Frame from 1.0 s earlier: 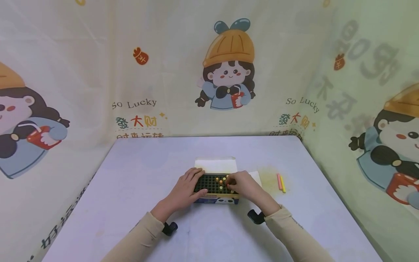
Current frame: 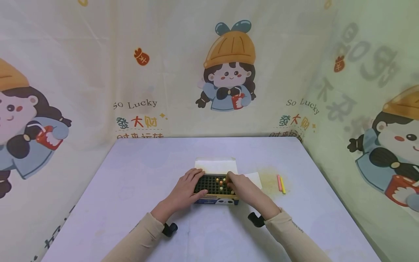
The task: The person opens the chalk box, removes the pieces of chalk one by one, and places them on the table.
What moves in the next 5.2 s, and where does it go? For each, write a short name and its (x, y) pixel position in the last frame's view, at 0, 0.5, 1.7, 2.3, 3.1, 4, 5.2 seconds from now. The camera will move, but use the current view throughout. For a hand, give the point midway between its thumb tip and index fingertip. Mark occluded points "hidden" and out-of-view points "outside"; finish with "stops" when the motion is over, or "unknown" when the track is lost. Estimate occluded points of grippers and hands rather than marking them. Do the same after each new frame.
red chalk stick: (228, 184) (228, 183) (228, 181) (229, 176) (254, 162) (263, 177) (279, 182)
right hand: (227, 187) (226, 189) (227, 189) (227, 182) (251, 165) (265, 180) (282, 185)

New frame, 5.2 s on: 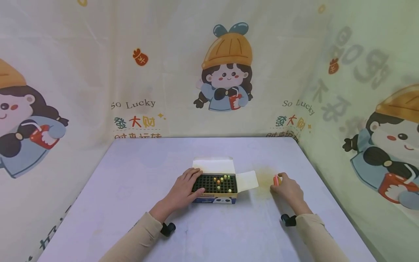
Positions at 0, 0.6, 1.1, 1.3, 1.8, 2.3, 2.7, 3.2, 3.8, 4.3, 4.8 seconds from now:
right hand: (278, 184) (278, 184) (277, 181) (271, 171) (243, 165) (233, 188) (230, 194) (229, 196) (229, 192) (228, 193) (231, 195)

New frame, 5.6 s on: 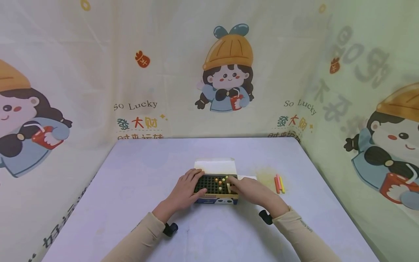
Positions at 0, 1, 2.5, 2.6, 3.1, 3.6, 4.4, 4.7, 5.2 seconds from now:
pale yellow chalk stick: (229, 188) (231, 186) (252, 173) (254, 173) (262, 176) (268, 182) (275, 181) (275, 182) (276, 185)
right hand: (230, 190) (230, 193) (251, 173) (253, 173) (262, 178) (268, 184) (276, 182) (277, 182) (278, 178)

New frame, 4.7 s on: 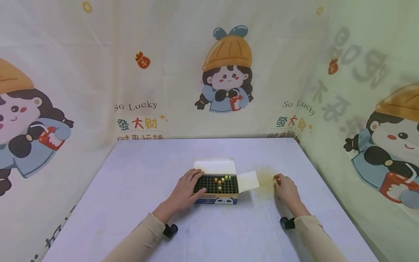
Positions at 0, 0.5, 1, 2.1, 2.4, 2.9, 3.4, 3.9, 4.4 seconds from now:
right hand: (277, 182) (278, 178) (278, 160) (227, 180) (224, 185) (220, 190) (219, 189) (221, 184) (219, 189)

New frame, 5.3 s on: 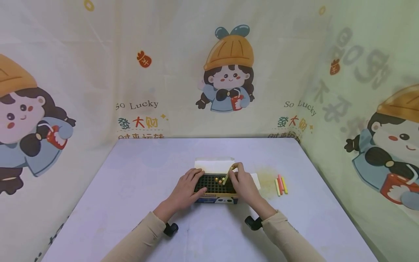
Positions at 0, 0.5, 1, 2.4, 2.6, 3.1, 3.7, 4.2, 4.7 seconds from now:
yellow-green chalk stick: (226, 178) (240, 176) (248, 175) (269, 179) (270, 179) (271, 179) (272, 178) (273, 182) (274, 186)
right hand: (230, 171) (241, 167) (250, 167) (271, 179) (273, 180) (274, 182) (274, 180) (264, 162) (243, 164)

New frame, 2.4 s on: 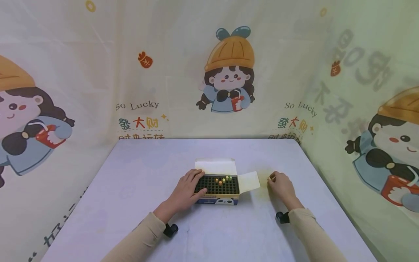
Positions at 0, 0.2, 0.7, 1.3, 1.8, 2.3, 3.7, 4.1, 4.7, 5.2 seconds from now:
yellow-green chalk stick: (269, 180) (270, 180) (271, 181) (273, 180) (274, 183) (275, 187) stops
right hand: (272, 181) (273, 181) (274, 184) (274, 181) (265, 163) (243, 165) (231, 182) stops

